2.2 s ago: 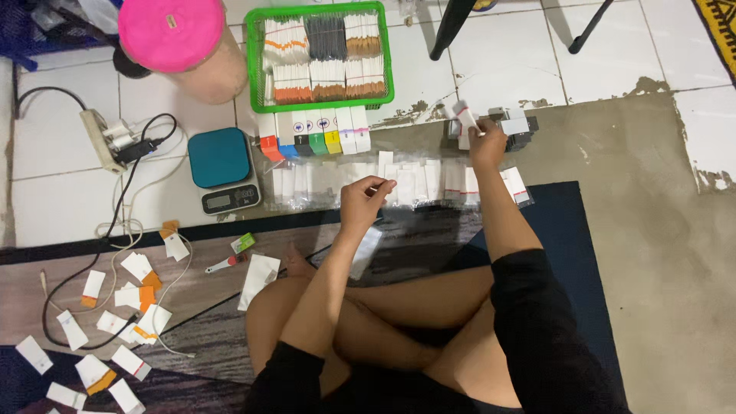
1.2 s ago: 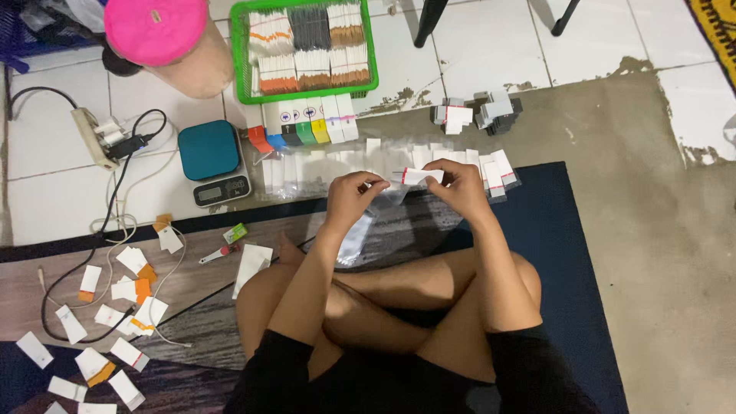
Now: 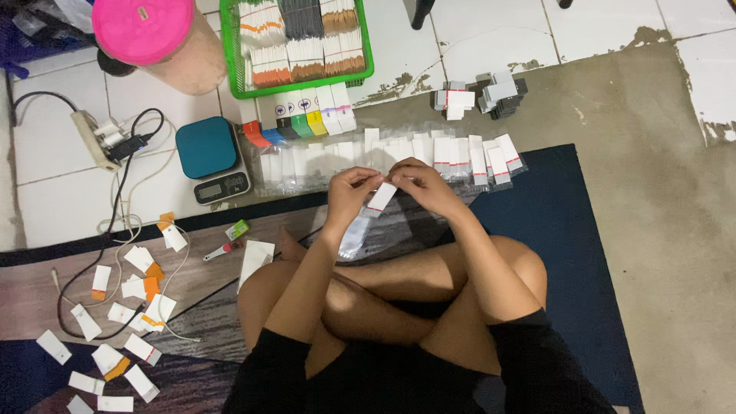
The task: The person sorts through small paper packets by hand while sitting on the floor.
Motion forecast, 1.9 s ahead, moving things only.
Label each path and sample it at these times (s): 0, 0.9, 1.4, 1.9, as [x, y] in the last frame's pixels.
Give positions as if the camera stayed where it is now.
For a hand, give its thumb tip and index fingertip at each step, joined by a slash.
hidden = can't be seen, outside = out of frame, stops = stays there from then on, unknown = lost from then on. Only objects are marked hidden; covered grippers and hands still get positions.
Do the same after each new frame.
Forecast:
white paper packet with red stripe: [382, 197] [397, 182] [467, 136] [499, 150]
small clear plastic bag: [379, 201] [395, 187] [463, 141] [499, 157]
left hand: [383, 178]/[379, 173] [389, 183]/[389, 180] [356, 207]/[342, 208] [333, 214]/[329, 217]
right hand: [391, 179]/[386, 182] [408, 161]/[405, 160] [463, 138]/[469, 136] [492, 136]/[511, 125]

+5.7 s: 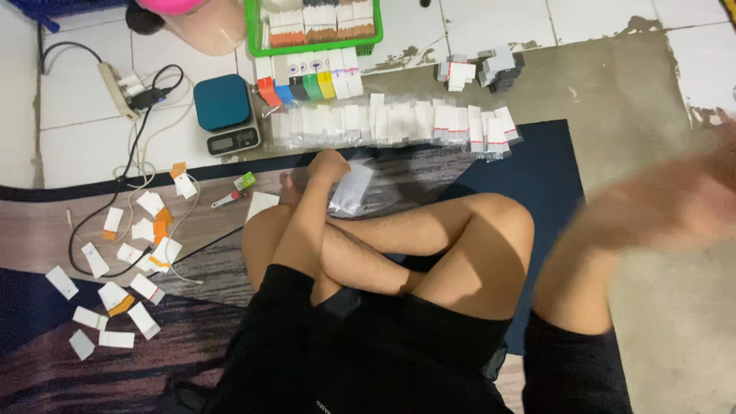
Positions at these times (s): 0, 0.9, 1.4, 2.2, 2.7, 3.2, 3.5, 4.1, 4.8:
white paper packet with red stripe: [461, 72] [461, 72] [461, 72] [453, 74] [443, 69] [416, 124] [419, 131] [408, 145] [387, 149]
small clear plastic bag: [351, 184] [382, 165] [384, 158] [391, 134] [390, 130] [393, 143] [394, 147] [395, 155] [385, 153]
left hand: [345, 167]/[343, 175] [380, 153]/[378, 152] [384, 145]/[384, 147] [384, 128]/[385, 130] [384, 122]/[385, 123] [386, 134]/[387, 136] [386, 135]/[388, 135] [392, 146]/[390, 142] [382, 137]/[380, 134]
right hand: [712, 215]/[720, 177] [385, 153]/[387, 155] [387, 146]/[389, 148] [457, 70]/[455, 64] [443, 80]/[445, 72] [412, 131]/[414, 124] [418, 138]/[419, 131] [404, 153]/[403, 146] [393, 137]/[396, 127]

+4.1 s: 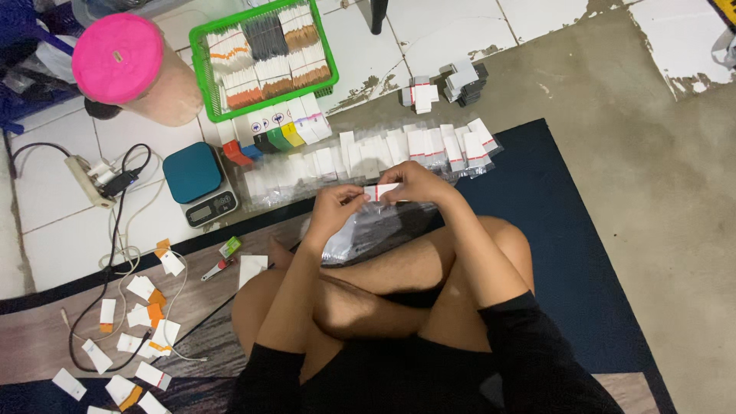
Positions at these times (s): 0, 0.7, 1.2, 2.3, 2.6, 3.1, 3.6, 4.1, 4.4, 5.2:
white paper packet with red stripe: [383, 192] [364, 199] [352, 200] [464, 114] [478, 130] [476, 132] [462, 136] [456, 137] stops
small clear plastic bag: [371, 206] [361, 205] [350, 206] [463, 121] [475, 135] [473, 137] [461, 142] stops
small clear plastic bag: hidden hidden hidden hidden hidden hidden [336, 214] [342, 213] [349, 209] [357, 207]
left hand: [367, 196]/[365, 191] [357, 187]/[355, 183] [346, 179]/[345, 176] [333, 223]/[319, 221] [329, 222]/[319, 221] [325, 213]/[320, 217] [329, 211]/[324, 213] [335, 204]/[336, 203] [344, 198]/[346, 195] [353, 192]/[353, 194]
right hand: [381, 202]/[379, 194] [367, 186]/[368, 175] [357, 192]/[358, 174] [459, 124]/[466, 115] [482, 139]/[493, 138] [462, 148]/[479, 139] [450, 152]/[476, 132] [460, 148]/[470, 136] [428, 145]/[437, 135] [357, 188]/[361, 196]

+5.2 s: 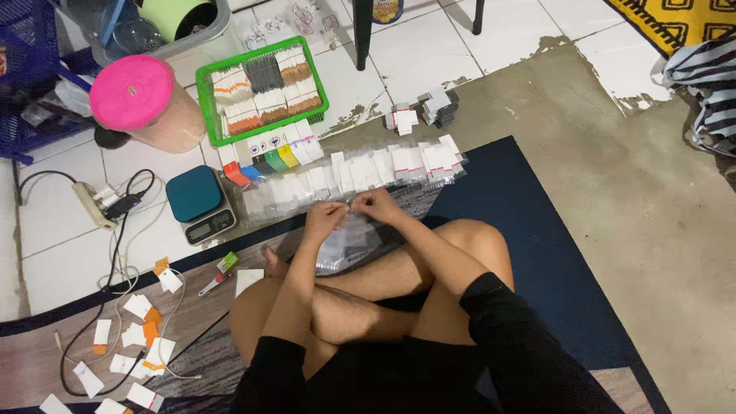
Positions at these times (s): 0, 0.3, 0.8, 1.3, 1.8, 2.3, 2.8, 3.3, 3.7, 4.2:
white paper packet with red stripe: [405, 118] [405, 118] [403, 118] [398, 114] [373, 166] [375, 179] [383, 171] [380, 176] [371, 195] [355, 183]
small clear plastic bag: [352, 221] [348, 210] [359, 187] [354, 185] [351, 192] [359, 198] [358, 198] [358, 197] [363, 209] [348, 205]
left hand: [347, 207]/[348, 209] [343, 197]/[341, 198] [350, 181]/[349, 183] [347, 182]/[348, 181] [340, 185]/[343, 185] [347, 187]/[348, 186] [344, 188]/[347, 187] [346, 186]/[349, 186] [356, 195]/[356, 190] [345, 187]/[343, 183]
right hand: [352, 203]/[355, 210] [361, 179]/[361, 182] [402, 120]/[413, 117] [398, 125]/[404, 122] [374, 171]/[371, 165] [375, 186]/[372, 181] [382, 182]/[381, 178] [380, 184]/[377, 181] [375, 201]/[373, 198] [368, 179]/[367, 170]

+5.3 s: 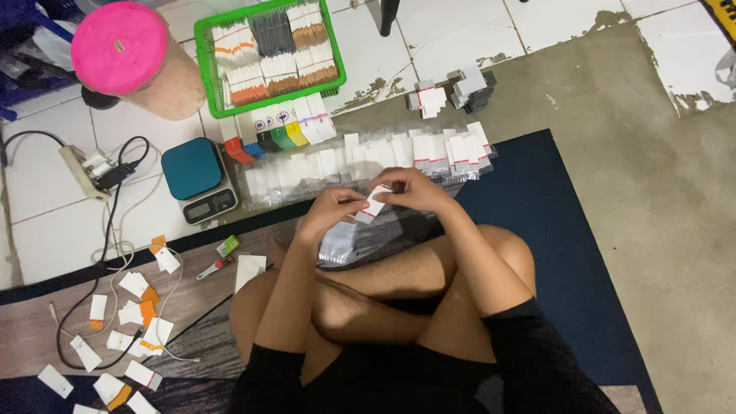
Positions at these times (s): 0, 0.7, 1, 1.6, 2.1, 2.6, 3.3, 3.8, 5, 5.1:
white paper packet with red stripe: [373, 205] [377, 205] [369, 194] [370, 182] [461, 116] [460, 140] [464, 148] stops
small clear plastic bag: [369, 210] [373, 208] [365, 199] [370, 191] [455, 123] [458, 148] [466, 157] stops
small clear plastic bag: hidden hidden hidden hidden hidden [330, 218] [362, 209] [364, 199] [357, 170] [356, 168]
left hand: [369, 202]/[367, 199] [369, 199]/[368, 197] [362, 190]/[361, 188] [362, 185]/[361, 183] [334, 220]/[316, 220] [319, 215]/[314, 219] [359, 201]/[357, 199] [360, 188]/[361, 189] [349, 162]/[351, 166] [349, 160]/[351, 164]
right hand: [375, 199]/[368, 185] [377, 195]/[377, 190] [381, 188]/[380, 176] [368, 184]/[368, 178] [458, 125]/[464, 118] [457, 139]/[466, 133] [364, 196]/[365, 196] [366, 186]/[368, 188] [429, 97]/[425, 87] [427, 100]/[423, 86]

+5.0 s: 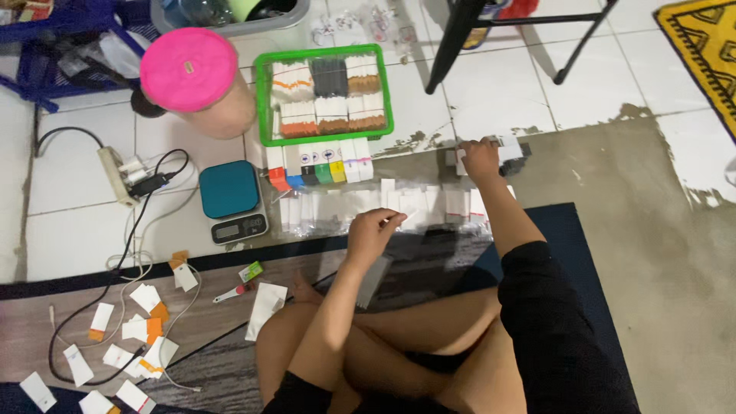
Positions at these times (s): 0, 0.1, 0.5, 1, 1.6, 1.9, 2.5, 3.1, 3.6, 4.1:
white paper packet with red stripe: [466, 156] [466, 156] [463, 160] [555, 306] [556, 322] [552, 300] [485, 282] [454, 296] [450, 297] [431, 283]
small clear plastic bag: [407, 223] [407, 222] [405, 217] [408, 240] [390, 250] [399, 254] [433, 286] [429, 299] [431, 300] [415, 294]
left hand: [401, 215]/[401, 218] [401, 213]/[401, 216] [398, 212]/[398, 214] [403, 228]/[402, 233] [387, 243]/[384, 247] [394, 247]/[393, 246] [421, 277]/[420, 271] [422, 279]/[422, 277] [426, 282]/[427, 275] [421, 261]/[421, 259]
right hand: [466, 156]/[463, 147] [463, 158]/[461, 146] [463, 167]/[466, 162] [550, 307]/[552, 306] [550, 326]/[554, 322] [556, 311]/[558, 304] [500, 285]/[499, 276] [471, 291]/[468, 284] [464, 294]/[460, 285] [449, 271]/[454, 264]

